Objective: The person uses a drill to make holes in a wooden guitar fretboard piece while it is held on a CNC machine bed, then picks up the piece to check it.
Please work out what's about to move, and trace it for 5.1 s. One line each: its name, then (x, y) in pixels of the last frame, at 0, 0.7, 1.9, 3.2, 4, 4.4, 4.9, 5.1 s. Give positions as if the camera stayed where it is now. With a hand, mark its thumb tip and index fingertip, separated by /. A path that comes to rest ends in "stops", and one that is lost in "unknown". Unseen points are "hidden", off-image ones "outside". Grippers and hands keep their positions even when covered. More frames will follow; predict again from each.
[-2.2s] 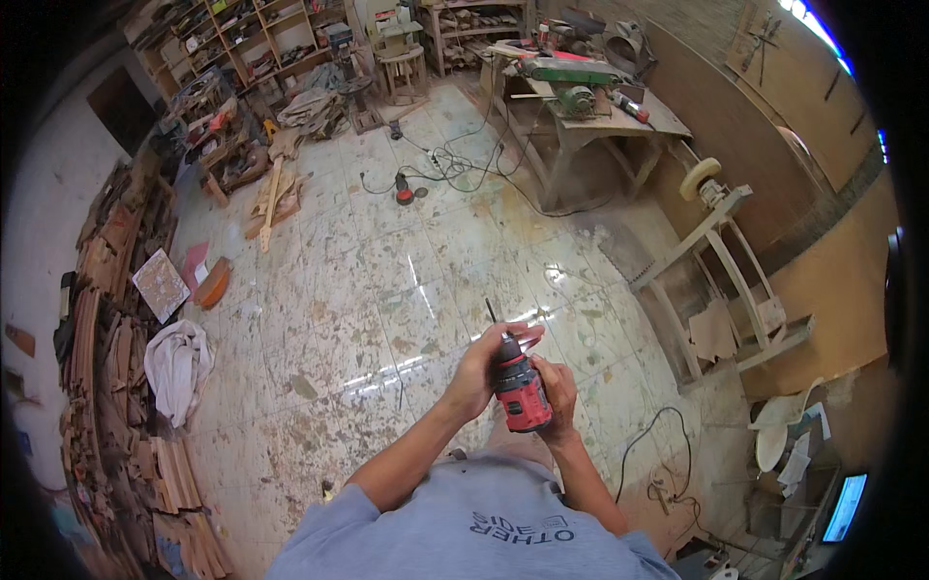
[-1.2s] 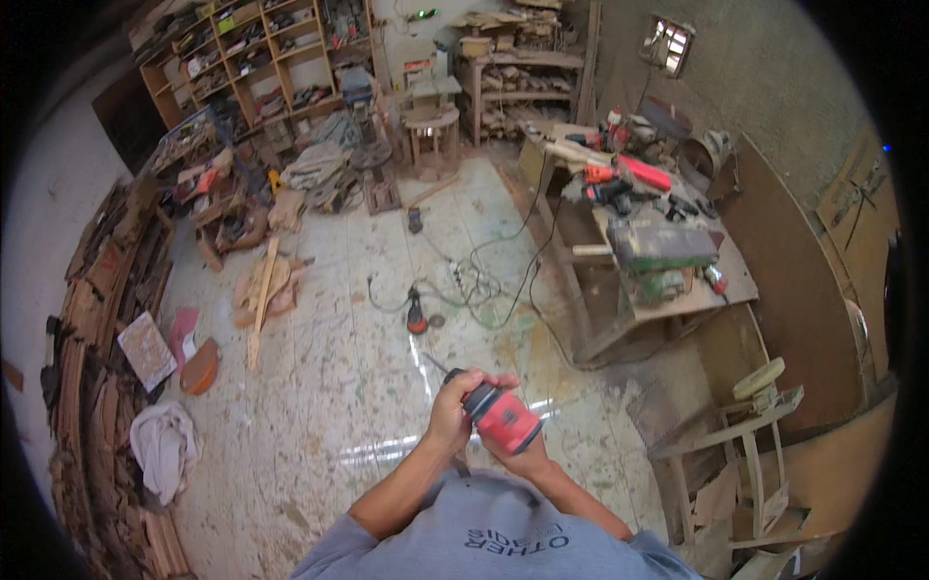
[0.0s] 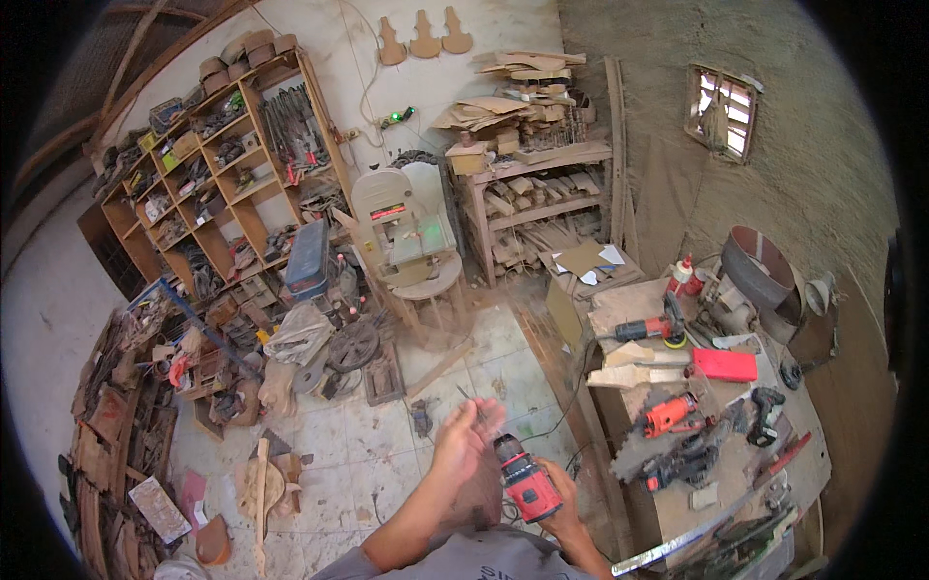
red cordless drill: (527, 481) (527, 226) (514, 148) (516, 161) (493, 143) stops
small black drill battery: hidden (494, 292) (471, 200) (445, 196) (444, 204) stops
left hand: (469, 404)/(480, 398) (490, 272)/(505, 290) (470, 197)/(472, 208) (446, 194)/(446, 203) (446, 201)/(447, 209) stops
right hand: (515, 494)/(533, 463) (516, 243)/(513, 231) (515, 153)/(515, 153) (521, 166)/(521, 155) (434, 151)/(437, 152) (437, 164)/(439, 165) (465, 160)/(467, 161) (475, 163)/(477, 163)

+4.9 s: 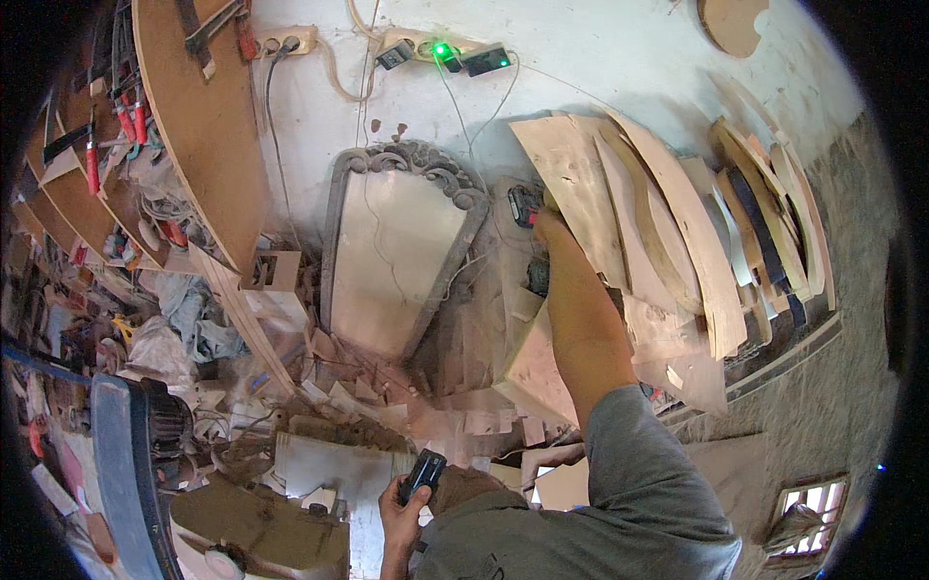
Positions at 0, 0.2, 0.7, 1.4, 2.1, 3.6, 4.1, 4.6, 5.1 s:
small black drill battery: (422, 476) (419, 473) (423, 479) (423, 477) (423, 475) (423, 385) (434, 372) stops
thin black charger cable: (472, 148) (472, 148) (472, 148) (472, 148) (465, 163) (459, 165) (452, 205) stops
left hand: (428, 486)/(421, 485) (423, 483)/(417, 484) (430, 489)/(421, 488) (429, 489)/(420, 488) (430, 487)/(422, 481) (431, 395)/(423, 389) (444, 391)/(430, 370) (446, 390)/(427, 365) (449, 391)/(423, 358)
right hand: (536, 229)/(538, 229) (551, 252)/(553, 253) (541, 247)/(543, 248) (539, 256)/(545, 254) (545, 256)/(548, 256) (496, 251)/(499, 254) (456, 320)/(456, 317) (451, 332)/(450, 327) (456, 323)/(455, 321)

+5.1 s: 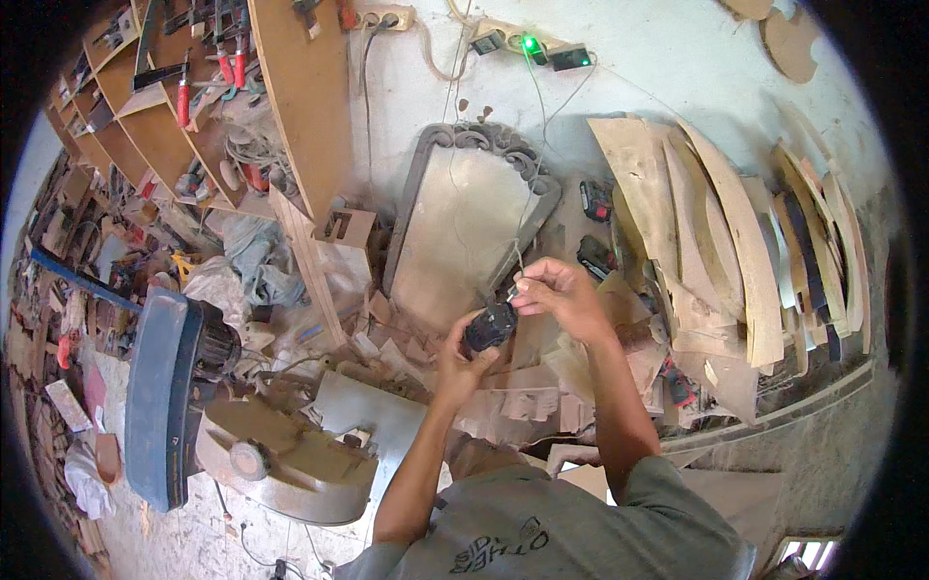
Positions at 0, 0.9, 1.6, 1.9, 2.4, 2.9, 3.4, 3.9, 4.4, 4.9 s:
small black drill battery: (491, 328) (479, 322) (485, 321) (482, 318) (488, 304) (542, 246) (546, 262) (545, 280) (532, 277) (524, 304)
thin black charger cable: (539, 167) (538, 166) (537, 159) (537, 161) (538, 149) (536, 146) (532, 146) (528, 148) (526, 148) (530, 160)
left hand: (502, 348)/(483, 316) (474, 342)/(481, 329) (464, 328)/(499, 334) (471, 324)/(495, 338) (499, 321)/(492, 320) (485, 352)/(477, 345) (471, 365)/(464, 357) (473, 372)/(467, 362) (467, 375)/(463, 368) (479, 305)/(492, 317)
right hand: (522, 282)/(520, 281) (523, 284)/(518, 284) (503, 288)/(505, 285) (502, 290)/(503, 290) (491, 293)/(495, 276) (531, 258)/(534, 238) (545, 282)/(540, 251) (545, 298)/(542, 273) (529, 296)/(530, 272) (528, 328)/(515, 302)

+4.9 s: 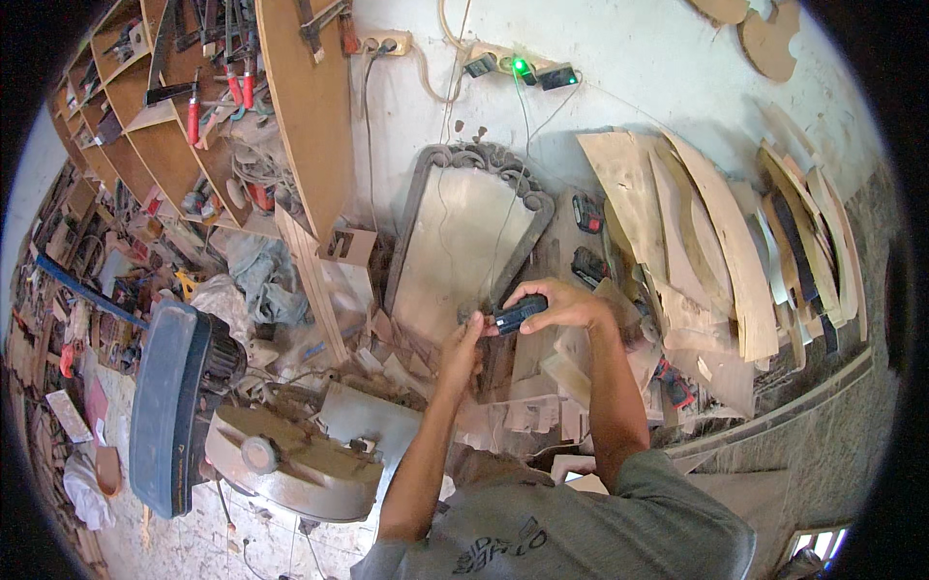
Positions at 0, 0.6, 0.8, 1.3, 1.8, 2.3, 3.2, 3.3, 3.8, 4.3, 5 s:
left hand: (477, 315)/(490, 327) (486, 301)/(494, 317) (485, 298)/(492, 310) (483, 299)/(494, 309) (490, 295)/(496, 313) (497, 294)/(497, 299) (503, 299)/(500, 292) (503, 299)/(499, 293) (506, 305)/(505, 294) (507, 303)/(510, 291) (501, 291)/(508, 280)
right hand: (524, 334)/(510, 310) (530, 308)/(515, 313) (518, 342)/(511, 313) (511, 349)/(514, 322) (511, 331)/(506, 321) (552, 290)/(508, 325) (564, 283)/(511, 311) (563, 281)/(512, 308) (547, 288)/(515, 311) (545, 295)/(519, 313) (537, 299)/(525, 299)

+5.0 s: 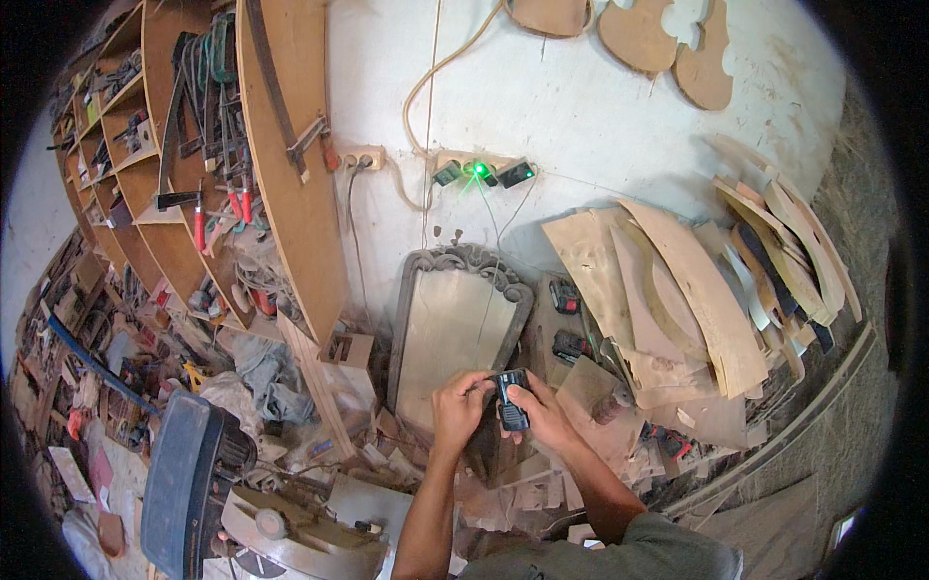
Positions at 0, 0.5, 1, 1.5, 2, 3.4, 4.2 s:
small black drill battery: (512, 400) (526, 392) (528, 391) (514, 394) (536, 369) (484, 384) (498, 333)
thin black charger cable: (495, 268) (497, 273) (499, 268) (497, 263) (491, 257) (488, 265) (475, 270)
left hand: (481, 384)/(487, 374) (490, 381)/(487, 375) (496, 387)/(491, 382) (478, 387)/(483, 380) (470, 358)/(466, 358) (455, 397)/(460, 398) (449, 392)/(446, 386)
right hand: (511, 387)/(503, 388) (520, 384)/(516, 385) (525, 380)/(516, 388) (510, 384)/(503, 388) (539, 354)/(525, 352) (464, 382)/(464, 389) (476, 311)/(471, 322)

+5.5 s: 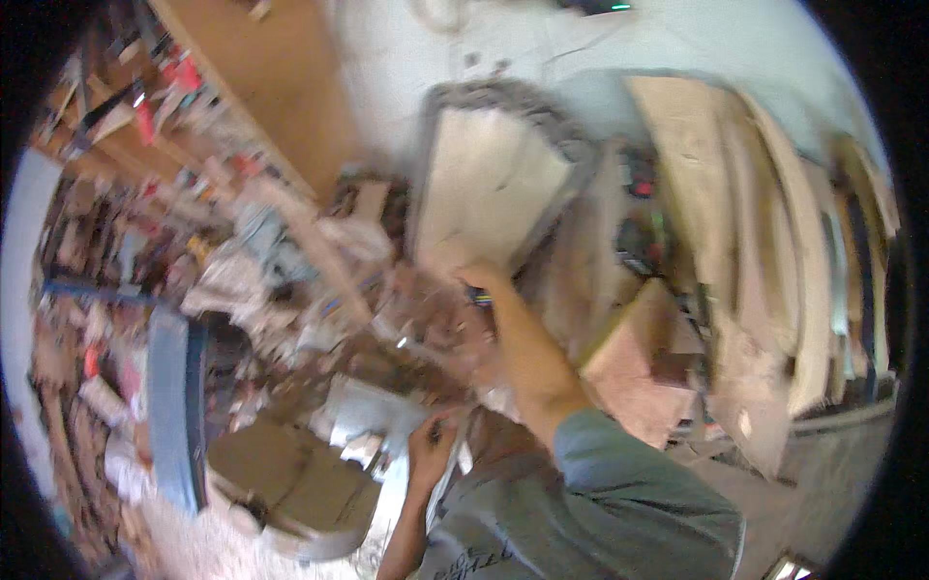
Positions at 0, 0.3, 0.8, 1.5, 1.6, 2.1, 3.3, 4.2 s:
small black drill battery: (478, 293) (438, 280) (441, 356) (459, 431) (455, 428) (443, 410) (466, 291) (458, 285)
thin black charger cable: hidden (533, 47) (533, 47) (533, 47) (533, 47) (538, 112) (516, 126) (530, 131)
left hand: (452, 423)/(451, 413) (422, 338)/(430, 325) (449, 350)/(452, 342) (459, 431)/(460, 421) (454, 429)/(456, 421) (441, 407)/(439, 396) (485, 295)/(457, 285) (438, 278)/(477, 264)
right hand: (450, 274)/(467, 276) (413, 267)/(430, 248) (564, 156)/(579, 152) (644, 143)/(648, 139) (647, 146)/(650, 143) (638, 135)/(649, 132) (493, 231)/(493, 234) (491, 248)/(486, 242)

